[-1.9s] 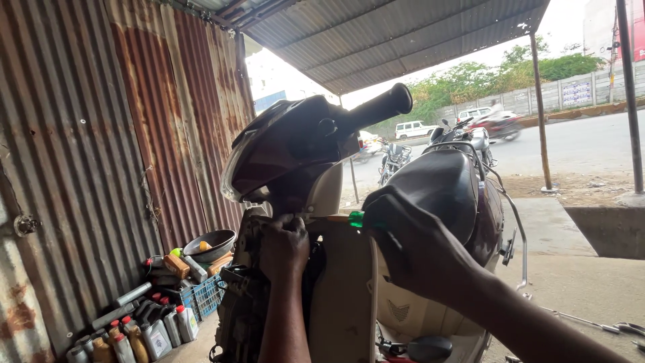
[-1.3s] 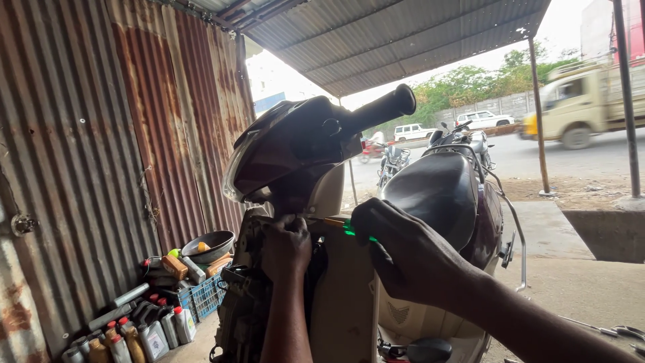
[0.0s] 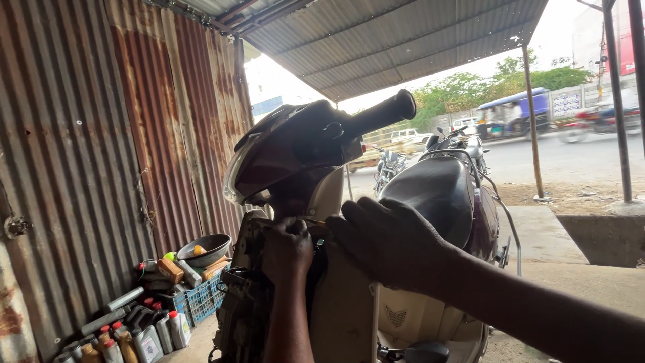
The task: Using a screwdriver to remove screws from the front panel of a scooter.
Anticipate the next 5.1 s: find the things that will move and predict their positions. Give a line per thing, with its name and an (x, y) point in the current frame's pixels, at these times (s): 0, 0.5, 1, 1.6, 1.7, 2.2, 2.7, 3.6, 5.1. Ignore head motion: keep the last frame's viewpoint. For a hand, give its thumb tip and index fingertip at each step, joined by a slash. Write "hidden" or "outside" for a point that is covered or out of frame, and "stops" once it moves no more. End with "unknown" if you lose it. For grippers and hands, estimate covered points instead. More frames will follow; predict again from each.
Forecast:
green-handled screwdriver with yellow shaft: (329, 225) (325, 223) (333, 224) (332, 218) (328, 221) (328, 218) (332, 224) (348, 229) (334, 227)
right hand: (344, 248)/(332, 221) (348, 243)/(330, 219) (350, 235)/(333, 214) (345, 230)/(335, 207) (350, 235)/(327, 209) (344, 232)/(327, 209) (339, 231)/(326, 216) (362, 245)/(361, 225) (342, 235)/(339, 215)

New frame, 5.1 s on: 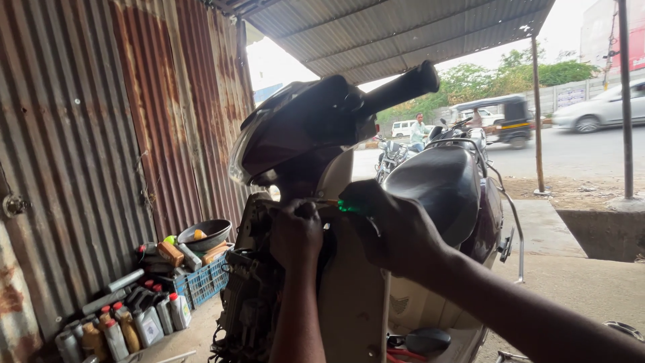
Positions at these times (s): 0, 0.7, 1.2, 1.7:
green-handled screwdriver with yellow shaft: (344, 206) (272, 130) (35, 72) outside
left hand: (312, 204)/(303, 204) (326, 215)/(309, 210) (245, 349)/(244, 354) unknown
right hand: (351, 215)/(350, 194) (251, 150)/(258, 96) outside/(10, 48) outside

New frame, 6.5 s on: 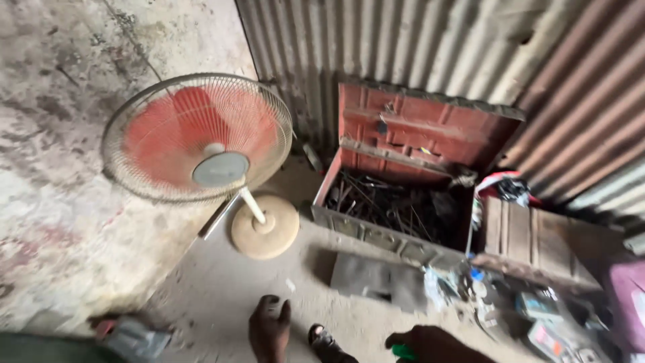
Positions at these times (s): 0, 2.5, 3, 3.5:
green-handled screwdriver with yellow shaft: (405, 352) hidden outside outside
right hand: outside/(393, 351) outside outside outside

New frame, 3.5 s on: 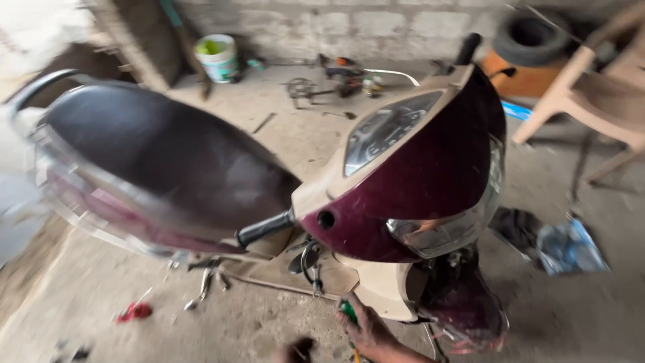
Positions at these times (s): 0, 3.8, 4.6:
green-handled screwdriver with yellow shaft: (351, 321) (503, 265) (495, 259)
right hand: (337, 313)/(342, 311) (470, 242)/(463, 238) (486, 263)/(493, 267)

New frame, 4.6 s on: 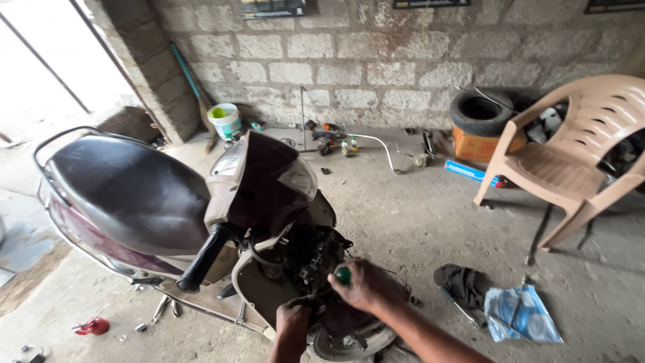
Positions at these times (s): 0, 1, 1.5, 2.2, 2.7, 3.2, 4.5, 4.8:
green-handled screwdriver with yellow shaft: (343, 276) (333, 271) (295, 252) (291, 251) (294, 252) (288, 258) (293, 257) (292, 254)
left hand: (309, 305)/(316, 296) (250, 274)/(261, 274) (161, 244)/(205, 259) (250, 255)/(240, 252) (245, 256)/(236, 254) (269, 253)/(267, 255) (282, 255)/(286, 242) (280, 236)/(283, 241)
right hand: (332, 278)/(343, 284) (333, 264)/(336, 272) (300, 261)/(298, 255) (294, 265)/(291, 249) (299, 268)/(296, 251) (291, 271)/(298, 256) (296, 268)/(295, 262) (293, 264)/(298, 256)

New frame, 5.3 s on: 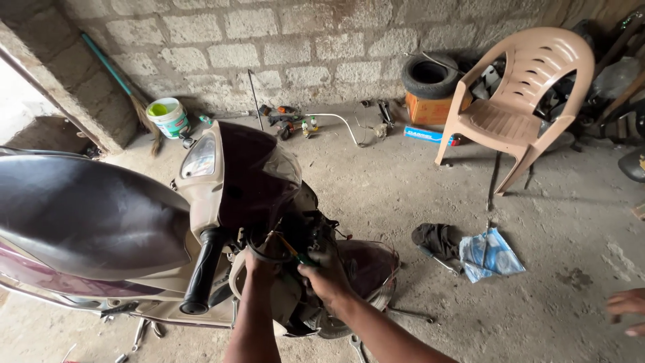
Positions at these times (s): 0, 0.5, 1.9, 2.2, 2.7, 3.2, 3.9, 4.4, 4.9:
left hand: (268, 236)/(276, 231) (281, 233)/(285, 238) (288, 251)/(284, 235) (261, 234)/(261, 230) (267, 230)/(268, 226) (267, 225)/(268, 222) (232, 258)/(236, 255) (229, 260)/(234, 258) (224, 269)/(229, 267)
right hand: (298, 266)/(300, 252) (304, 260)/(304, 245) (296, 257)/(302, 249) (298, 263)/(301, 253) (303, 256)/(297, 264) (307, 255)/(301, 260) (301, 266)/(298, 255) (306, 263)/(305, 253) (314, 258)/(314, 258)

